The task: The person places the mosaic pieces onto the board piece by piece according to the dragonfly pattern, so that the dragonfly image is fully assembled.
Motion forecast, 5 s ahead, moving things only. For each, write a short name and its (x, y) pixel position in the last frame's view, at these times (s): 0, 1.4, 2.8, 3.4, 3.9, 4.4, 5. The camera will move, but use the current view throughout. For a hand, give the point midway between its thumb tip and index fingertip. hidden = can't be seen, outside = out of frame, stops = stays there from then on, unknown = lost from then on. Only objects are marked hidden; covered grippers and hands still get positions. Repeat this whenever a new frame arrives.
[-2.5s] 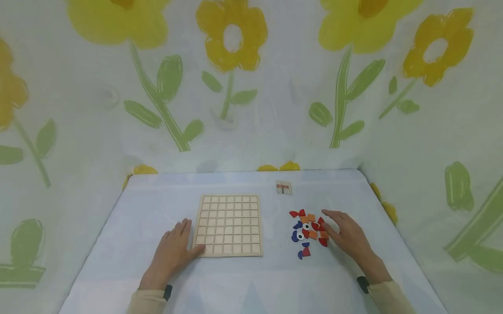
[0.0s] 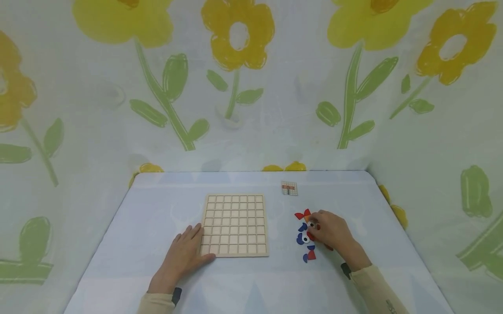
white eye mosaic tile: (312, 225) (247, 205) (228, 203) (229, 204) stops
right hand: (308, 228) (242, 207) (223, 206) (222, 207) (222, 207) (224, 207) (237, 205)

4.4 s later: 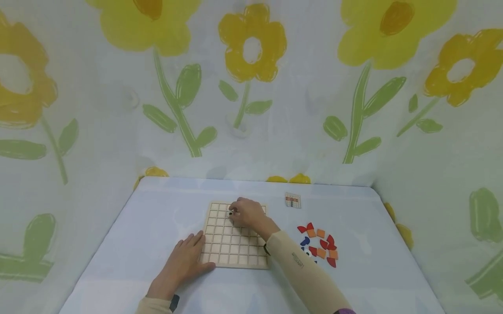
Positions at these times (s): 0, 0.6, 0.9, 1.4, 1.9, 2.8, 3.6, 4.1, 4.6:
white eye mosaic tile: (307, 252) (307, 252) (307, 252) (307, 252) (307, 252) (307, 254) (307, 254) (307, 249) (293, 239)
right hand: (227, 214) (241, 213) (259, 210) (299, 217) (308, 238) (306, 259) (303, 259) (303, 255) (290, 244)

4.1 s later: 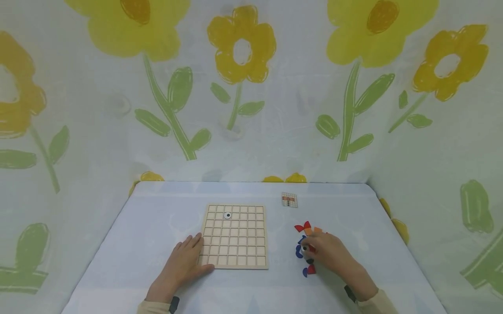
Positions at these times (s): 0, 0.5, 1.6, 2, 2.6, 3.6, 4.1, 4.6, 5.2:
white eye mosaic tile: (305, 248) (290, 238) (255, 215) (244, 210) (234, 206) (235, 215) stops
right hand: (301, 253) (287, 243) (250, 217) (240, 212) (229, 208) (231, 217) (231, 217) (233, 211) (252, 210)

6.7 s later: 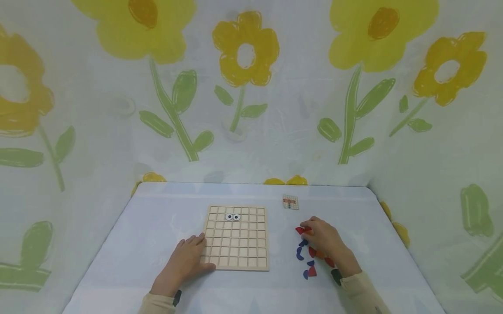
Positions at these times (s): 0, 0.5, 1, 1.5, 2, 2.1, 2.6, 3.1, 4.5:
red quarter-circle mosaic tile: (299, 230) (297, 233) (294, 234) (290, 228) (275, 225) (274, 222) (262, 220) (251, 217) (229, 218)
right hand: (300, 234) (297, 238) (292, 240) (288, 233) (274, 228) (272, 227) (261, 223) (250, 221) (225, 222)

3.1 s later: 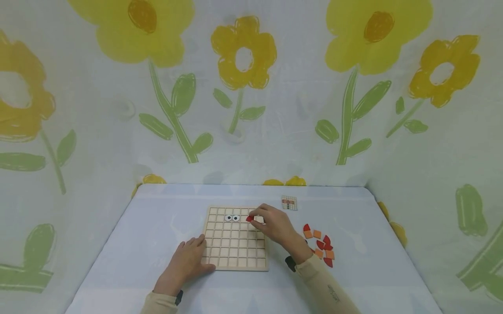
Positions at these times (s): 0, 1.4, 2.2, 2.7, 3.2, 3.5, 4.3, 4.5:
red quarter-circle mosaic tile: (250, 218) (228, 219) (226, 226) stops
right hand: (249, 222) (225, 223) (224, 228) (225, 229) (224, 228) (229, 224) (289, 224) (309, 225)

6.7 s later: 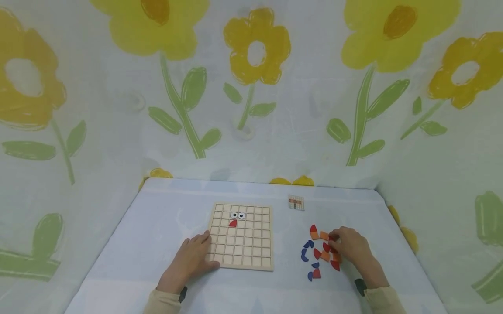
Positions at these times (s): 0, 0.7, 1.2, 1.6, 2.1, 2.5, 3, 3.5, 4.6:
red quarter-circle mosaic tile: (334, 236) (335, 234) (321, 226) (301, 223) (276, 223) (259, 218) (246, 216) (241, 219) (241, 221)
right hand: (330, 244) (330, 241) (316, 233) (298, 226) (273, 226) (256, 222) (241, 220) (236, 223) (237, 225)

